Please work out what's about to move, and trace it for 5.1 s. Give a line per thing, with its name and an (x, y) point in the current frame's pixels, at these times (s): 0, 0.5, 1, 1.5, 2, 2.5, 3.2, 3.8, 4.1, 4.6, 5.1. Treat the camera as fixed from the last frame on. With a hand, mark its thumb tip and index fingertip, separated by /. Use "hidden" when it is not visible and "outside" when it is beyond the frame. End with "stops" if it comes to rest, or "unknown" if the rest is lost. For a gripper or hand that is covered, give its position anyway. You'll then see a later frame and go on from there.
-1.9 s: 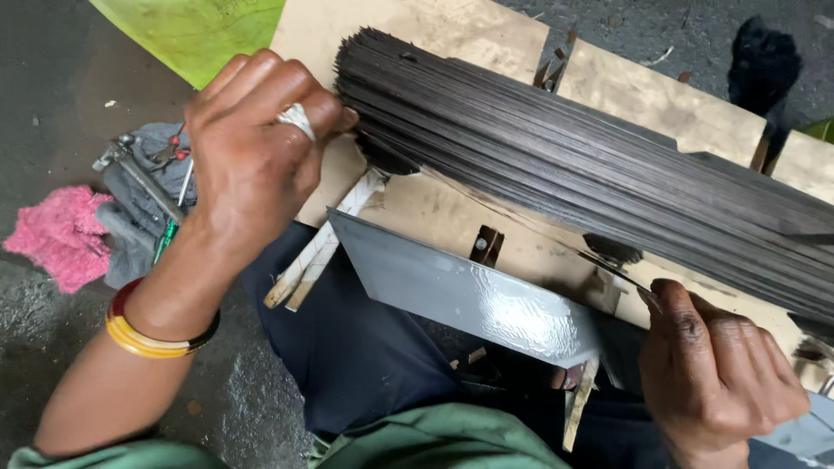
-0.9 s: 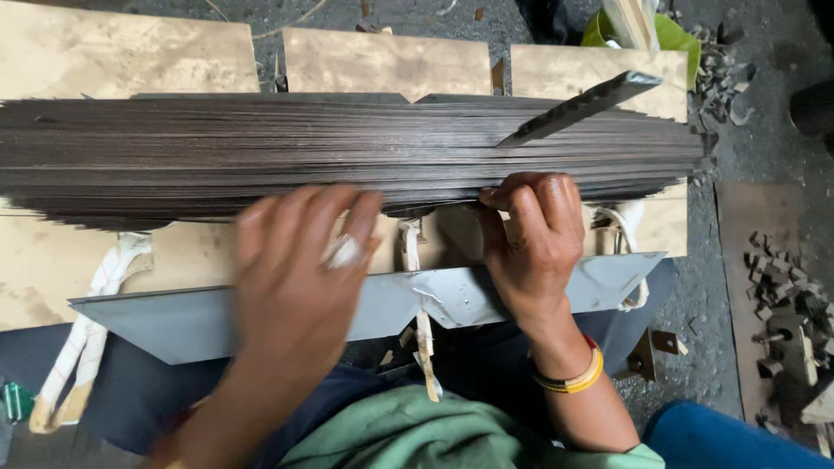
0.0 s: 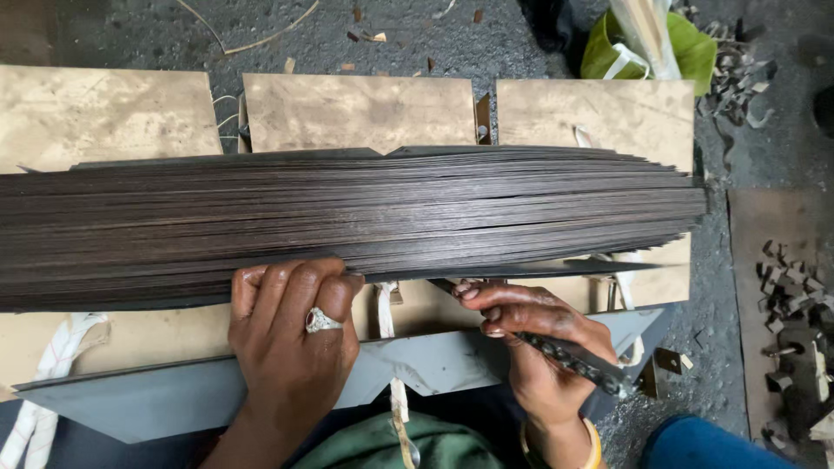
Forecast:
flat dark metal bar tool: (537, 340) (506, 370) (715, 459) (553, 205) stops
notched grey steel lamination sheet: (394, 358) (394, 358) (394, 358) (394, 358) (394, 358) (394, 358) (396, 346) (384, 361) (376, 347) (414, 288) (406, 298)
left hand: (344, 275)/(350, 280) (349, 286)/(356, 281) (350, 270)/(349, 282) (173, 293)/(172, 302) (193, 279)/(173, 328) (200, 290)/(197, 309) (383, 381)/(370, 323) (317, 387)/(335, 365) (280, 360)/(301, 324) (345, 305)/(357, 283) (375, 315)/(372, 306)
right hand: (507, 325)/(505, 324) (493, 377)/(470, 356) (652, 373)/(642, 352) (520, 223)/(545, 193) (527, 258)/(526, 265) (539, 259)/(531, 261) (418, 385)/(436, 319) (458, 384)/(464, 359) (651, 322)/(652, 321) (692, 247)/(700, 258) (691, 240)/(708, 250)

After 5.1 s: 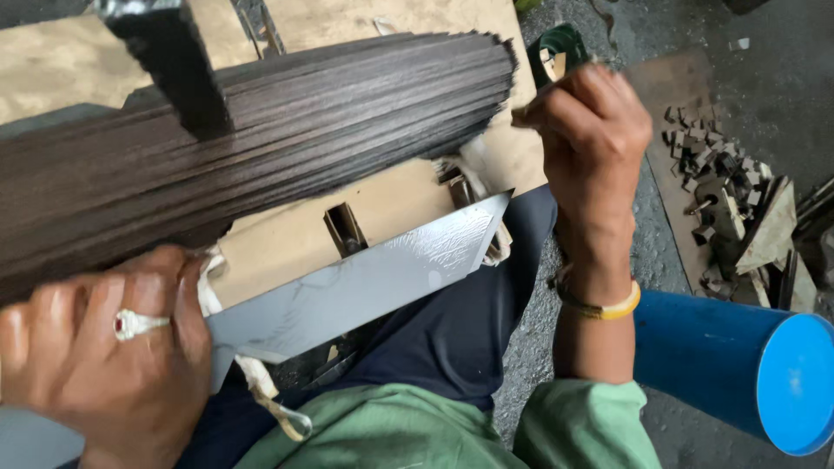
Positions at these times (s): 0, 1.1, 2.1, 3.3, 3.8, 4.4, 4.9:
notched grey steel lamination sheet: (202, 258) (218, 269) (182, 265) (221, 290) (237, 285) (233, 254) (212, 232)
left hand: (188, 289)/(177, 280) (187, 286)/(185, 290) (141, 308)/(156, 291) (203, 305)/(213, 268) (221, 312)/(234, 272) (208, 299)/(218, 255) (149, 253)/(127, 256)
right hand: (522, 106)/(536, 110) (540, 100)/(547, 109) (544, 125)/(566, 95) (507, 189)/(513, 132) (503, 189)/(507, 136) (534, 152)/(544, 119) (537, 107)/(532, 108)

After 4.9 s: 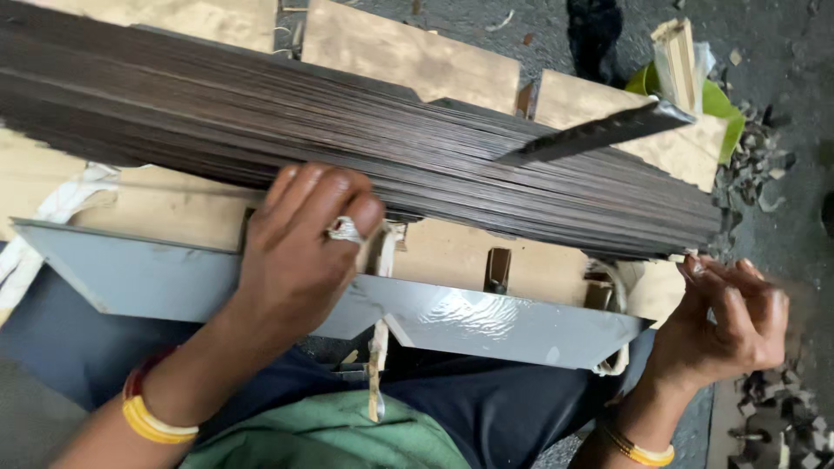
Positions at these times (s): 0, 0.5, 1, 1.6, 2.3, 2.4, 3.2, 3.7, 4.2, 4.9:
notched grey steel lamination sheet: (388, 221) (398, 219) (400, 207) (398, 198) (395, 214) (397, 214) hidden hidden hidden hidden
notched grey steel lamination sheet: (384, 297) (384, 297) (384, 297) (384, 297) (384, 297) (384, 297) (384, 297) (384, 294) (378, 288) (349, 236)
left hand: (365, 219)/(361, 215) (379, 214)/(364, 222) (382, 215)/(368, 212) (350, 191)/(361, 179) (193, 185)/(207, 191) (185, 189)/(205, 188) (228, 222)/(220, 218) (358, 334)/(361, 262) (352, 322)/(369, 289) outside
right hand: (691, 272)/(689, 271) (696, 267)/(690, 274) (695, 253)/(694, 263) (681, 260)/(684, 256) (624, 258)/(616, 261) (619, 259)/(614, 261) (578, 278)/(575, 262) (413, 334)/(439, 276) (434, 319)/(475, 310) (450, 267)/(451, 245)

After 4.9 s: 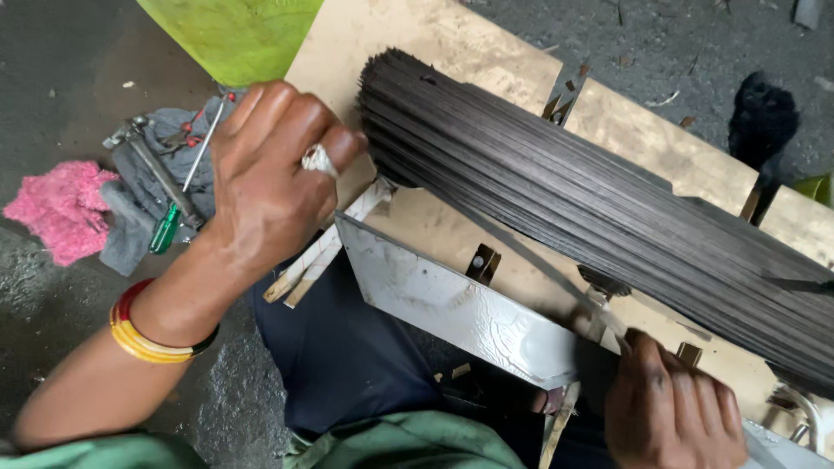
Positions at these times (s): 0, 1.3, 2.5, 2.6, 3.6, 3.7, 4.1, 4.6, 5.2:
flat dark metal bar tool: (801, 284) (801, 284) (799, 439) (738, 426) outside outside outside stops
notched grey steel lamination sheet: (599, 310) (639, 298) (637, 298) (637, 302) (632, 294) (628, 289) (627, 290) stops
left hand: (343, 148)/(324, 160) (561, 288)/(567, 283) (584, 276)/(607, 280) (578, 278)/(609, 281) (573, 265)/(588, 262) (517, 238)/(538, 237) (431, 197)/(426, 217) (461, 205)/(444, 236) (467, 208)/(460, 223)
right hand: (634, 351)/(643, 331) (692, 326)/(711, 341) outside (750, 403)/(766, 399) outside (823, 284)/outside (734, 352)/(746, 349) (739, 357)/(743, 373) (749, 366)/(737, 364)

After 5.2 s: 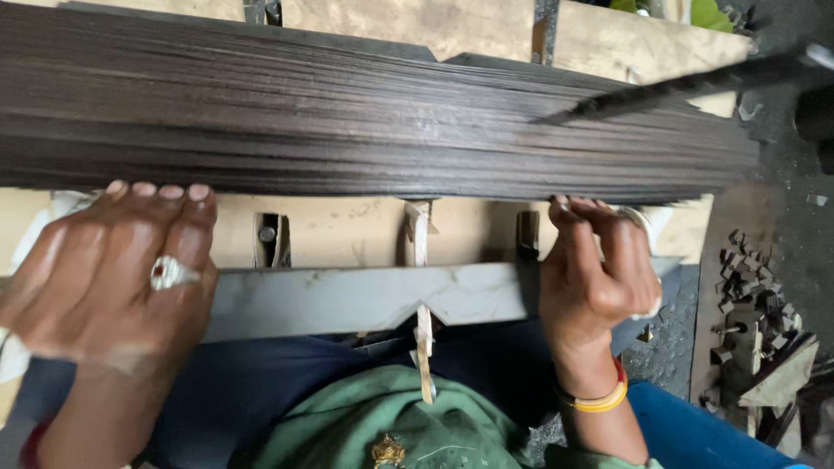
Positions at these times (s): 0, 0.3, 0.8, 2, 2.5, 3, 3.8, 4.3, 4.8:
notched grey steel lamination sheet: (422, 285) (422, 285) (422, 274) (401, 289) (448, 215) (458, 213) (416, 192) (425, 187) (421, 195)
left hand: (187, 175)/(194, 196) (373, 311)/(346, 255) (393, 317)/(377, 249) (293, 313)/(319, 280) (373, 230)/(404, 198) (396, 243)/(438, 205) (411, 199)/(403, 205) (278, 181)/(290, 183) (222, 205)/(234, 228)
right hand: (572, 203)/(561, 206) (465, 309)/(490, 245) (440, 321)/(465, 251) (612, 303)/(612, 277) (719, 208)/(724, 210) (725, 218)/(735, 218) (690, 206)/(689, 199) (652, 208)/(655, 203) (633, 213)/(631, 211)

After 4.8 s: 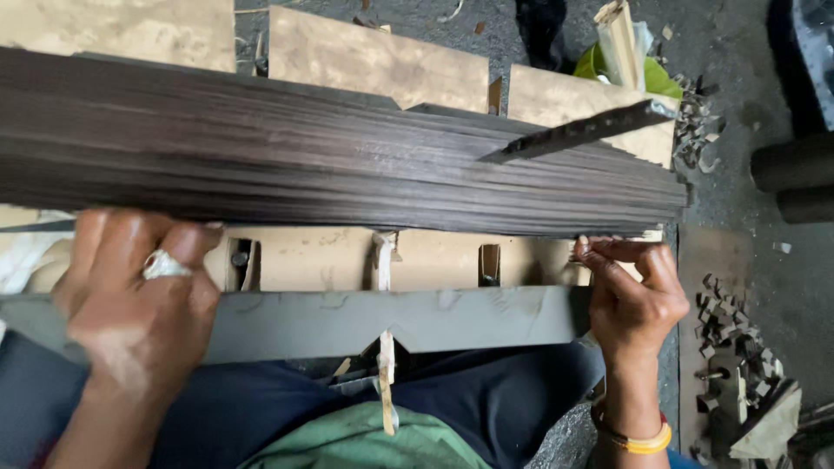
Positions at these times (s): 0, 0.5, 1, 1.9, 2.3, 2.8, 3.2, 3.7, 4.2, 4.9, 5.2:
flat dark metal bar tool: (579, 132) (579, 132) (579, 132) (579, 132) (579, 132) (579, 132) (579, 132) (579, 132) (579, 132) (563, 128) (696, 286)
notched grey steel lamination sheet: (386, 311) (386, 311) (388, 306) (354, 262) (334, 242) (331, 241) (388, 225) (393, 230) stops
left hand: (195, 230)/(204, 251) (228, 239)/(226, 244) (365, 341)/(356, 268) outside outside outside outside (322, 236)/(324, 207) (367, 209)/(353, 230) (359, 214)/(369, 209) (353, 216)/(358, 216)
right hand: (587, 249)/(583, 247) (586, 248)/(576, 234) (410, 331)/(435, 272) (456, 279)/(461, 256) (462, 255)/(466, 227) (442, 245)/(458, 232) (478, 230)/(489, 234) (481, 226)/(493, 241) (478, 226)/(484, 239) (517, 136)/(531, 108) (641, 264)/(652, 267)

